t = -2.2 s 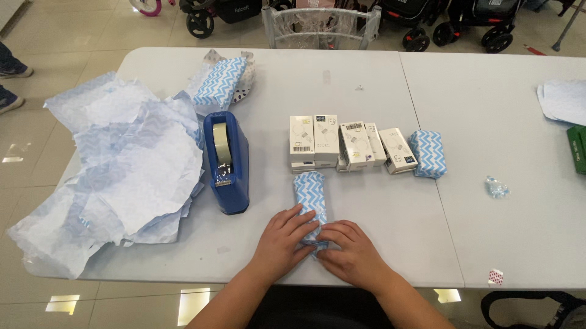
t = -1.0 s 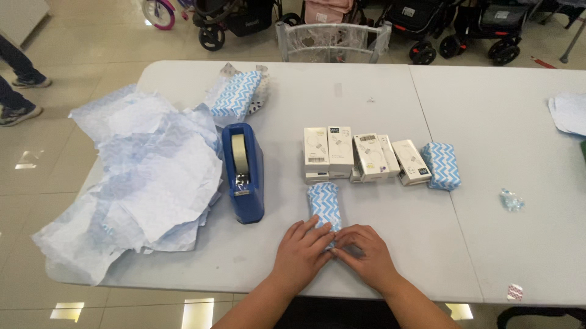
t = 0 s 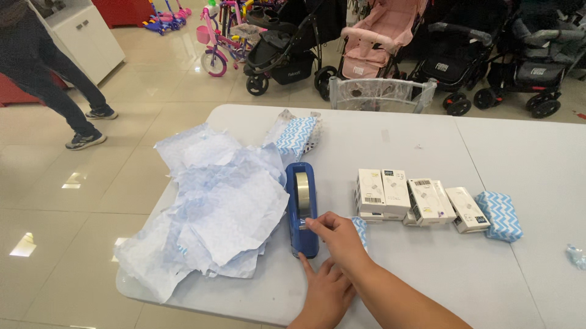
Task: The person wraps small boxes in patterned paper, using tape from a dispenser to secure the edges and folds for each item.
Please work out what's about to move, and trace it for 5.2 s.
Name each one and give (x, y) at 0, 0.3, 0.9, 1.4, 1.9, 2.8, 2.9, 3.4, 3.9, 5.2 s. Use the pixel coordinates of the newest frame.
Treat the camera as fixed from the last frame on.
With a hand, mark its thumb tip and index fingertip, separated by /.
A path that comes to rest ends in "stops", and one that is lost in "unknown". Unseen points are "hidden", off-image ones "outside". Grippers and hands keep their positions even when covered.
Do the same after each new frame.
small box wrapped in blue chevron paper: (357, 238) (353, 238) (355, 249) (358, 249) (357, 249) (372, 256) (377, 265) (403, 293) (379, 265) (378, 263)
piece of clear tape: (304, 222) (307, 232) (362, 265) (366, 288) hidden hidden hidden hidden hidden hidden
left hand: (355, 281)/(357, 272) (354, 279)/(357, 262) (363, 289)/(363, 271) (366, 289)/(366, 268) (364, 291)/(366, 269) (383, 284)/(389, 277) (387, 286)/(393, 276) (396, 310)/(388, 277) (382, 298)/(377, 265) (380, 295)/(369, 303)
right hand: (308, 220)/(309, 230) (307, 231)/(307, 243) (367, 269)/(365, 266) (369, 290)/(385, 284) (366, 286)/(381, 287) (381, 296)/(391, 271) (395, 298)/(401, 278) (409, 310)/(419, 300) (397, 296)/(410, 300) (398, 296)/(407, 299)

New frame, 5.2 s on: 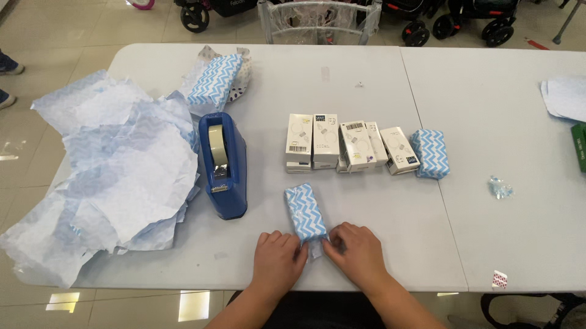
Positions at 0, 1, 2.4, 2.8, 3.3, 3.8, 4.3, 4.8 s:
left hand: (307, 243)/(296, 253) (308, 254)/(297, 260) (307, 244)/(311, 228) stops
right hand: (324, 243)/(333, 244) (320, 257)/(314, 246) (317, 240)/(326, 247) (316, 260)/(315, 247) (315, 248)/(319, 250) (312, 258)/(311, 247) (315, 246)/(321, 249) (316, 245)/(319, 244)

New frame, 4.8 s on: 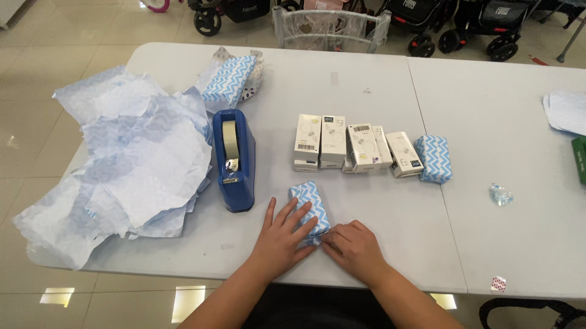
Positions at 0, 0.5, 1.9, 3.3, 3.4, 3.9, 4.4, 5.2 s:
small box wrapped in blue chevron paper: (309, 208) (309, 210) (309, 208) hidden hidden (280, 208) stops
piece of clear tape: hidden hidden hidden (229, 185) (231, 185) (277, 208) (296, 232) hidden
left hand: (318, 245)/(316, 222) (312, 247)/(316, 222) (311, 234)/(315, 221) (283, 233)/(283, 221) (283, 234)/(283, 223) (288, 235)/(289, 217) stops
right hand: (320, 241)/(323, 240) (319, 246)/(318, 243) (317, 232)/(331, 237) (227, 182)/(230, 193) (230, 183)/(232, 191) (279, 212)/(279, 213) (296, 243)/(305, 231) (292, 235)/(308, 239)

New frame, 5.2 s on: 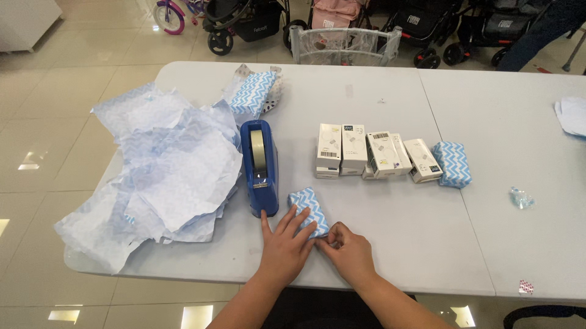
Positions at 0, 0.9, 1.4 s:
small box wrapped in blue chevron paper: (309, 213) (308, 214) (331, 225)
left hand: (313, 240)/(316, 226) (316, 236)/(314, 226) (326, 259)/(326, 222)
right hand: (317, 241)/(333, 245) (331, 231)/(343, 240) (315, 255)/(332, 217)

